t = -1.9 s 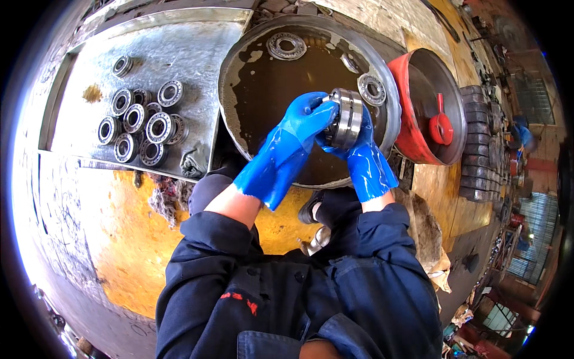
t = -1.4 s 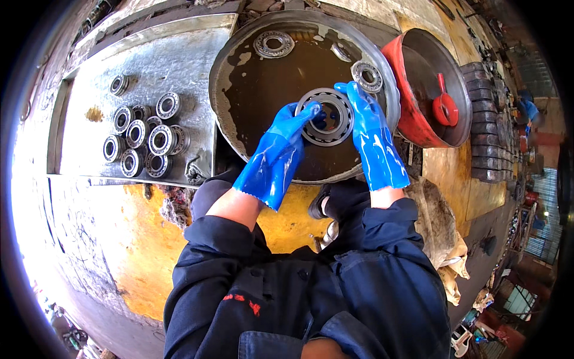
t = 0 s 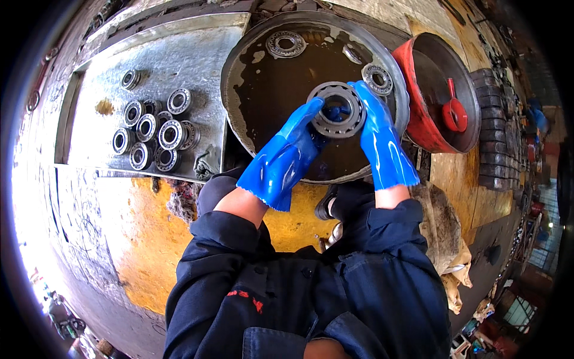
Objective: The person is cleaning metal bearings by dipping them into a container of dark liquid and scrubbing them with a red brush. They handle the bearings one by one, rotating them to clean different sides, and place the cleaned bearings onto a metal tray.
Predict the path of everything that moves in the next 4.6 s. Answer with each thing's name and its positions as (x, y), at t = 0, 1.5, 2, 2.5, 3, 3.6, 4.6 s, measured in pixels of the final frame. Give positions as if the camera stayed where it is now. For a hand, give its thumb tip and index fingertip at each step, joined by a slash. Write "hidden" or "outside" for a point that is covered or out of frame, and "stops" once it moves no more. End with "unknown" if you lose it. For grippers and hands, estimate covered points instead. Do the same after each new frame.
large steel roller bearing: (336, 109) (306, 110) (299, 117) (297, 115) (296, 105) (294, 109) (295, 103)
brush with red-tipped handle: hidden (372, 90) (360, 87) (338, 87) (348, 100) (337, 93) (357, 97)
left hand: (317, 97)/(331, 95) (300, 103)/(292, 87) (300, 111)/(289, 96) (297, 100)/(281, 90) (295, 107)/(283, 85) (288, 97)/(285, 91) (292, 96)/(285, 89)
right hand: (357, 90)/(348, 88) (359, 84)/(354, 89) (342, 80)/(340, 79) (329, 81)/(323, 85) (340, 105)/(344, 107) (320, 95)/(323, 102) (342, 101)/(348, 103)

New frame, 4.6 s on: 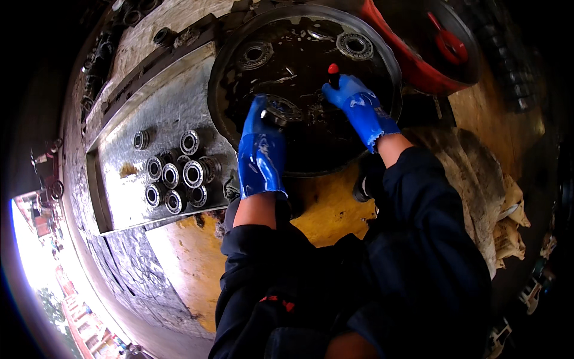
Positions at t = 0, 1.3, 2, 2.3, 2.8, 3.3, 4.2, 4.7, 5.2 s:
large steel roller bearing: (281, 109) (359, 76) (327, 86) (237, 109) (158, 122) stops
brush with red-tipped handle: (334, 77) hidden hidden hidden hidden (303, 98) stops
left hand: (274, 104)/(269, 99) (312, 98)/(314, 95) (357, 140)/(357, 136) (366, 123)/(365, 121) (325, 118)/(323, 110) (271, 76)/(271, 71) (197, 124)/(209, 93) (203, 128)/(215, 101) (205, 128)/(218, 104)
right hand: (323, 87)/(331, 86) (395, 73)/(385, 72) (292, 78)/(291, 80) (181, 123)/(185, 124) (255, 41)/(260, 44) (329, 123)/(330, 118) (295, 105)/(301, 81) (306, 114)/(310, 113) (287, 88)/(291, 98)

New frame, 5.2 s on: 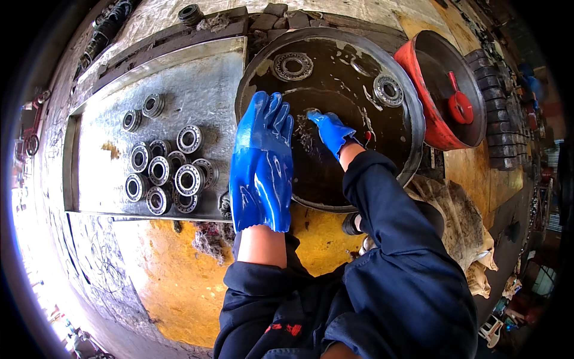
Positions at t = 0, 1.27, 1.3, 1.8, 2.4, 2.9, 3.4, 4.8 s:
left hand: (244, 139)/(257, 113) (242, 142)/(257, 120) (242, 142)/(257, 120) (248, 101)/(260, 89) (254, 99)/(266, 83) (261, 96)/(273, 84) (274, 97)/(284, 85) (255, 87)/(277, 77)
right hand: (313, 112)/(311, 122) (309, 98)/(295, 85) (308, 99)/(296, 88) (321, 133)/(321, 135) (339, 169)/(345, 163) (337, 168)/(347, 160) (338, 161)/(346, 151) (356, 167)/(357, 162)

